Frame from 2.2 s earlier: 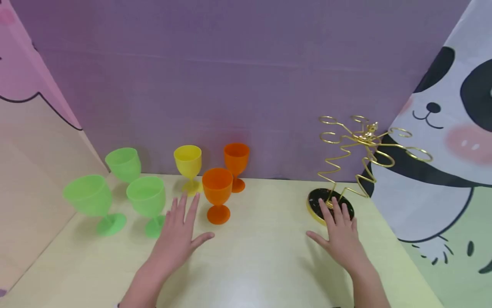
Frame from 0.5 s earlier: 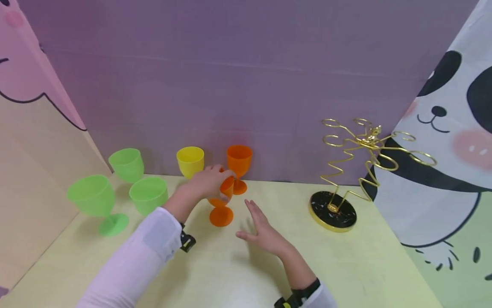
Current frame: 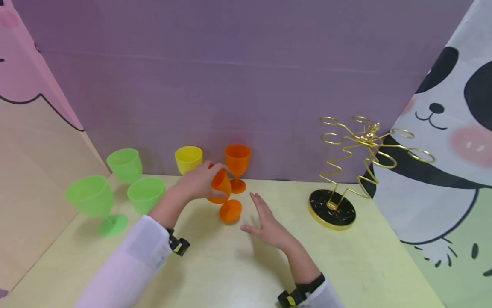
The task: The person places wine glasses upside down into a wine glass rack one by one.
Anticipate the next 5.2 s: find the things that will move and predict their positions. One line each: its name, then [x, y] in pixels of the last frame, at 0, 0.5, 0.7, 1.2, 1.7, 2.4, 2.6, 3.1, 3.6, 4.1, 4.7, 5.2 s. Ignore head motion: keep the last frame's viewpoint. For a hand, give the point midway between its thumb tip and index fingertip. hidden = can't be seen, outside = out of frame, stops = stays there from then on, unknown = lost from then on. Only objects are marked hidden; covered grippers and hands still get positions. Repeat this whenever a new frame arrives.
orange plastic wine glass: [221, 190] [223, 186] [225, 182] [234, 178] [246, 184] [250, 191] [251, 193] [252, 196] [252, 197] stops
left hand: [228, 184] [217, 176] [212, 172] [215, 173] [228, 182] [235, 191] [236, 193] unknown
right hand: [248, 209] [265, 196] [271, 192] [270, 186] [272, 179] [259, 182] [257, 187] [254, 192] [255, 193] stops

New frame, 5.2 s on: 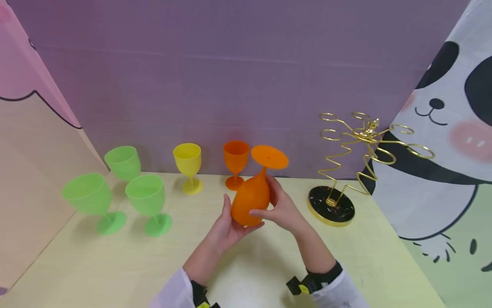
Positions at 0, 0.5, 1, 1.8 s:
orange plastic wine glass: [254, 195] [269, 190] [299, 185] [329, 180]
left hand: [240, 192] [214, 176] [175, 156] [168, 175]
right hand: [256, 190] [270, 186] [301, 181] [333, 175]

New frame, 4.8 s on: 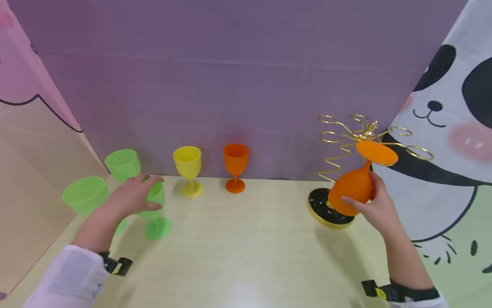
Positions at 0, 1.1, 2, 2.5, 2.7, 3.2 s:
right hand: [358, 182] [357, 186] [386, 190] [438, 173] [439, 143] [398, 106]

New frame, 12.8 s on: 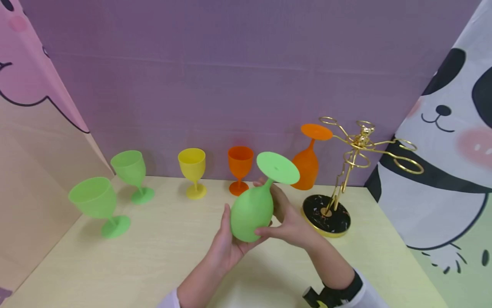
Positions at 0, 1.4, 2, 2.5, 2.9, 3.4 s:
green plastic wine glass: [256, 206] [256, 210] [258, 207] [272, 196] [287, 186] [306, 182]
left hand: [239, 201] [242, 205] [244, 204] [211, 186] [168, 168] [117, 156]
right hand: [258, 205] [258, 208] [260, 205] [275, 192] [289, 183] [309, 176]

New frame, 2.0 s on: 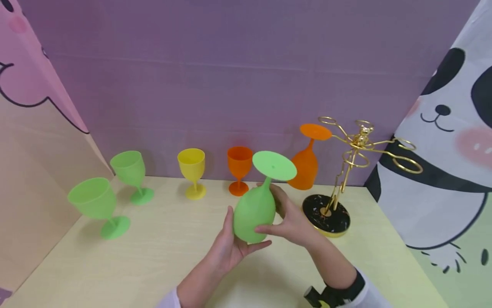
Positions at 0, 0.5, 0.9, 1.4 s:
green plastic wine glass: [258, 207] [271, 195] [286, 186] [306, 182]
left hand: [243, 204] [210, 186] [167, 168] [117, 157]
right hand: [259, 205] [274, 192] [289, 183] [308, 176]

